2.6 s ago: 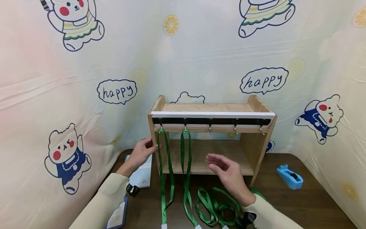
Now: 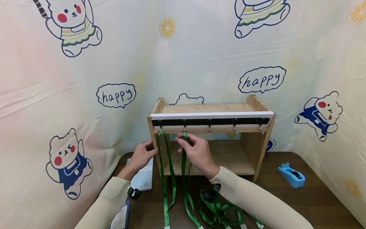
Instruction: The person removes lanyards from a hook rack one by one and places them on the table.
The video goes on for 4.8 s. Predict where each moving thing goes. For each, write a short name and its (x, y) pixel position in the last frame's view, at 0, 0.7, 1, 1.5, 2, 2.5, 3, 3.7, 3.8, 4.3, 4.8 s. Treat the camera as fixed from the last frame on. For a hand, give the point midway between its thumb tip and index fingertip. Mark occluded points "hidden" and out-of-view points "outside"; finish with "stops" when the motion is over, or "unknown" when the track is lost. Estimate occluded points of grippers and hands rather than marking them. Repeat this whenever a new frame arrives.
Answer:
green lanyard with white clip: (185, 182) (179, 176) (175, 185) (176, 190) (183, 199) (185, 210) (185, 211) (184, 214) stops
right hand: (172, 138) (170, 148) (170, 153) (174, 160) (181, 173) (178, 186) (177, 187) (176, 185) (176, 185) (178, 178) (184, 167)

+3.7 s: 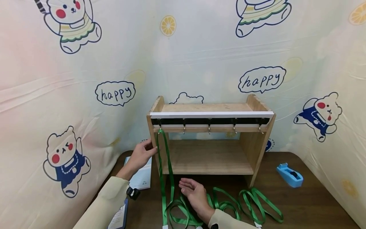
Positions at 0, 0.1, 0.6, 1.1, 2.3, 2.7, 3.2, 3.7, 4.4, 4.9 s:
green lanyard with white clip: (167, 179) (167, 179) (167, 179) (167, 179) (167, 179) (167, 179) (165, 180) (163, 179) (160, 179) (160, 179)
right hand: (175, 185) (175, 184) (177, 177) (183, 167) (165, 139) (160, 138) (154, 138) (149, 137) (149, 135) (146, 140)

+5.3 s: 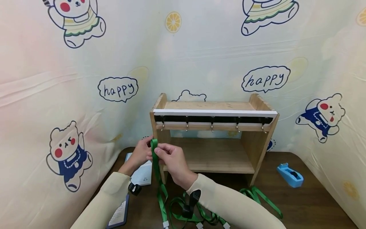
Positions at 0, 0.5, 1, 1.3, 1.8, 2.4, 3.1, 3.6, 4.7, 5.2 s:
green lanyard with white clip: (161, 186) (159, 192) (161, 202) (159, 207) stops
right hand: (148, 149) (150, 167) (153, 183) (149, 191) (149, 191) (149, 191) (147, 191) (147, 193) (148, 194) (155, 188)

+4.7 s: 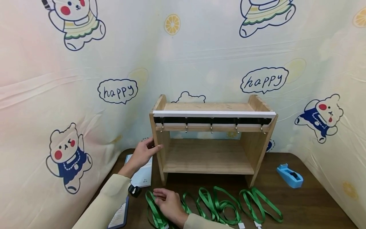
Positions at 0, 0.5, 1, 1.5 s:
right hand: (148, 196) (155, 190) (173, 172) (189, 168)

